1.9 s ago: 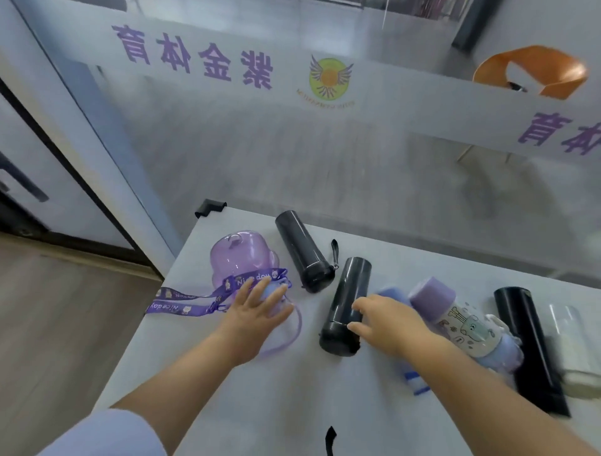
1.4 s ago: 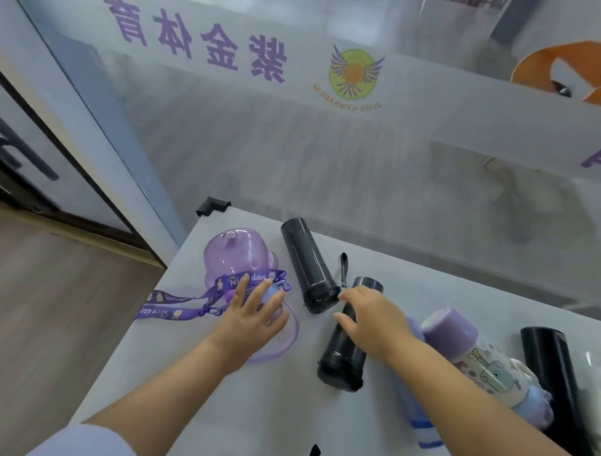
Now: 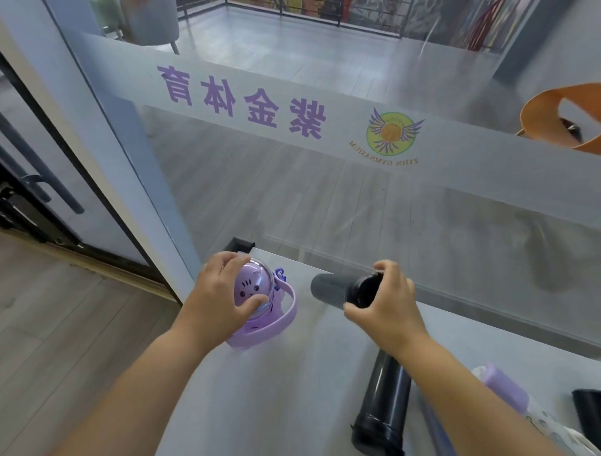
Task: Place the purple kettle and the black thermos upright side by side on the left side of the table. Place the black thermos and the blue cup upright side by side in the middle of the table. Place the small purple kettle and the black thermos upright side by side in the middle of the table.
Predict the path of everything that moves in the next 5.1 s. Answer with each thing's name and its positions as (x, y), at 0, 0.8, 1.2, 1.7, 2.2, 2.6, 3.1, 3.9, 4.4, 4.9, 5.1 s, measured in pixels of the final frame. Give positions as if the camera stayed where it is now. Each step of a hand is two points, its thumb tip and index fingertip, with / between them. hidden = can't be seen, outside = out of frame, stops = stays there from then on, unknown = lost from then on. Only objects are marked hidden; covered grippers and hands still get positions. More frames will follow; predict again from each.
large purple kettle with strap: (261, 306) (262, 303) (245, 296) stops
dark bottle with black lid: (385, 400) (385, 400) (385, 400) (390, 387) (376, 371) (340, 358) (347, 361) (304, 345) (283, 337) stops
pale blue cup with blue rings: (438, 428) (438, 428) (438, 428) (461, 444) (451, 435) (463, 413) (438, 394) (428, 388) stops
small purple cartoon kettle: (526, 409) (526, 409) (526, 409) (526, 409) (526, 409) (526, 409) (526, 409) (526, 409) (526, 409) (525, 428) (524, 433)
glossy black thermos: (589, 414) (589, 414) (589, 414) (589, 414) (589, 414) (589, 414) (589, 414) (589, 414) (589, 414) outside outside
left hand: (265, 298)/(250, 257) (271, 289)/(257, 258) (339, 361)/(331, 349) outside/(379, 406) (391, 432)/(372, 375) (376, 421)/(378, 350) (397, 423)/(387, 354) outside/(504, 411) outside outside/(570, 454) outside/(566, 455)
right hand: (347, 304)/(371, 267) (337, 282)/(348, 244) (405, 350)/(408, 325) outside/(498, 453) outside outside/(527, 424) (447, 411)/(452, 344) outside/(587, 415) outside outside outside

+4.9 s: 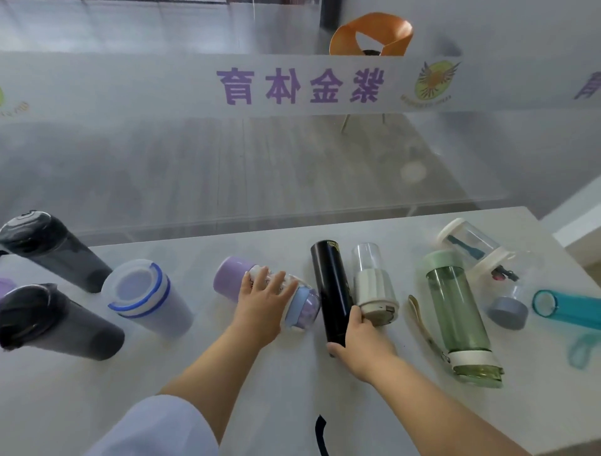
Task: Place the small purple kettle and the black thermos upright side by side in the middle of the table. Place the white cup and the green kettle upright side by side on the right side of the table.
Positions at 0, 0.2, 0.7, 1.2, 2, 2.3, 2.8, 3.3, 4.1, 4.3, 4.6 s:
small purple cartoon kettle: (267, 292) (266, 295) (256, 285) (243, 285) stops
glossy black thermos: (333, 293) (332, 291) (340, 268) (310, 235) (298, 233) (301, 227) stops
white and clear cup: (374, 284) (374, 284) (374, 284) (374, 284) (374, 284) (374, 284) (374, 284) (351, 278) (344, 283) stops
green kettle: (460, 315) (460, 315) (460, 315) (460, 315) (460, 315) (460, 315) (460, 315) (452, 310) (450, 275) (453, 255) (435, 242)
left hand: (265, 350)/(285, 293) (261, 346)/(282, 296) (283, 306)/(264, 263) (264, 302)/(231, 269) (246, 314)/(222, 292) (246, 343)/(232, 324) (319, 345)/(308, 325) (384, 309)/(357, 280) (380, 290)/(352, 257) (377, 293)/(352, 258) (376, 294)/(355, 260)
right hand: (328, 341)/(356, 307) (332, 342)/(354, 314) (353, 292)/(369, 279) (313, 223)/(319, 190) (294, 211)/(295, 180) (320, 224)/(320, 210) (417, 305)/(420, 295) (454, 343)/(472, 309) (475, 314)/(482, 272) (480, 274)/(490, 234) (448, 224)/(455, 185)

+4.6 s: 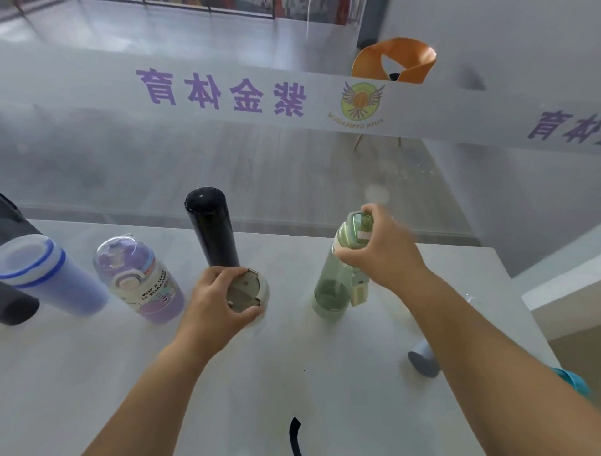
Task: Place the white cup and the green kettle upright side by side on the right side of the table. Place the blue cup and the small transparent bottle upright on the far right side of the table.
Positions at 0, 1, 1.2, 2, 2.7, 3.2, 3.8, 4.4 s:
clear bottle with gray lid: (434, 348) (434, 348) (434, 348) (434, 348) (450, 334) (474, 324) (508, 322) (521, 333)
teal bottle with strap: (571, 381) (571, 381) (571, 381) (571, 381) (502, 372) (506, 365) (555, 337) (561, 341)
left hand: (259, 308)/(248, 270) (258, 311)/(243, 274) (260, 305)/(248, 282) (359, 372)/(350, 350) (457, 376)/(426, 341) (485, 337)/(465, 305) (542, 343)/(537, 302) (558, 347)/(558, 316)
right hand: (337, 247)/(358, 209) (334, 260)/(349, 203) (334, 261)/(351, 206) (488, 390)/(494, 371) (560, 403)/(565, 356) (567, 405)/(561, 366) (582, 345)/(583, 303) (582, 348)/(577, 305)

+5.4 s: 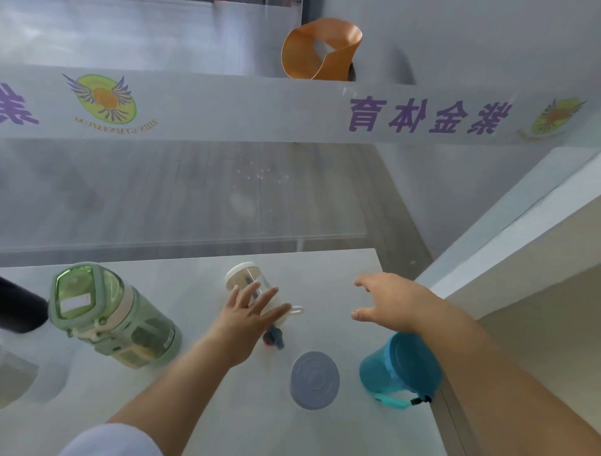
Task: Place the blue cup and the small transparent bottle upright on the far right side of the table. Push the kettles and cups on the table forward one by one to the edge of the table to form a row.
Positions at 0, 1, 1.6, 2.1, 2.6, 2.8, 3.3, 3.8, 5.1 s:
small clear bottle with white loop lid: (255, 296) (274, 283) (273, 295) (273, 295) (273, 295) hidden hidden hidden hidden
left hand: (253, 326)/(289, 294) (289, 305)/(268, 262) (224, 372)/(202, 343) outside outside outside outside outside outside
right hand: (349, 310)/(353, 278) (344, 309)/(348, 281) (310, 295)/(310, 254) (70, 386)/(71, 320) outside outside outside outside outside

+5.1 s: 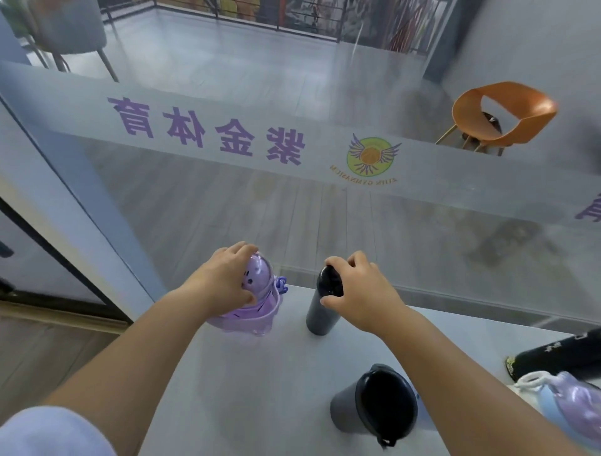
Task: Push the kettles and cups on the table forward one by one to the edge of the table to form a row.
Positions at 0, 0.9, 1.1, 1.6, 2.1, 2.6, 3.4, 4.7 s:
large purple kettle with strap: (252, 296) (253, 280) (254, 281) (241, 278) stops
dark bottle with wrist strap: (325, 301) (319, 289) stops
dark bottle with black lid: (374, 404) (374, 404) (374, 404) (374, 404) (375, 393) (383, 326) (380, 305) (374, 305)
pale blue cup with blue rings: (425, 412) (425, 412) (425, 412) (425, 412) (438, 398) (440, 349) (434, 318) (444, 311)
left hand: (253, 297)/(257, 248) (258, 272)/(256, 237) (273, 286)/(268, 266) (402, 410)/(386, 346) (412, 420)/(400, 354) (411, 334)/(405, 282) (406, 310)/(394, 268) outside/(588, 373)
right hand: (321, 294)/(325, 261) (314, 276)/(326, 242) (349, 284)/(356, 252) (460, 404)/(461, 344) (461, 418)/(452, 356) (463, 355)/(457, 310) (448, 317)/(447, 276) outside

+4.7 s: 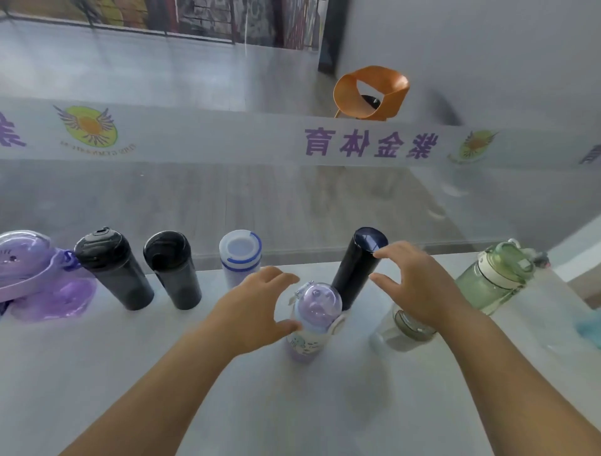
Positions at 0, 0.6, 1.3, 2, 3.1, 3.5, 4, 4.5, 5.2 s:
small purple cartoon kettle: (314, 320) (324, 319) (318, 273) (315, 261) (309, 260) stops
glossy black thermos: (358, 267) (355, 269) (361, 261) (364, 254) stops
white and clear cup: (404, 329) (404, 329) (404, 329) (404, 329) (404, 329) (404, 329) (415, 320) (417, 299) (414, 262)
green kettle: (493, 279) (493, 279) (493, 279) (493, 279) (493, 279) (493, 279) (456, 285) (448, 284) (440, 260)
left hand: (305, 319)/(301, 271) (325, 321)/(337, 276) (330, 271)/(320, 227) (328, 259)/(318, 218) (356, 286)/(341, 266) (413, 328)/(399, 294) (442, 347)/(426, 294) (444, 310)/(425, 273) (435, 267)/(416, 235)
right hand: (370, 276)/(372, 254) (359, 261)/(359, 226) (370, 245)/(366, 219) (372, 239)/(366, 211) (437, 280)/(432, 255) (495, 317)/(491, 293) (508, 277)/(512, 232) (499, 267)/(489, 229) (483, 236)/(477, 202)

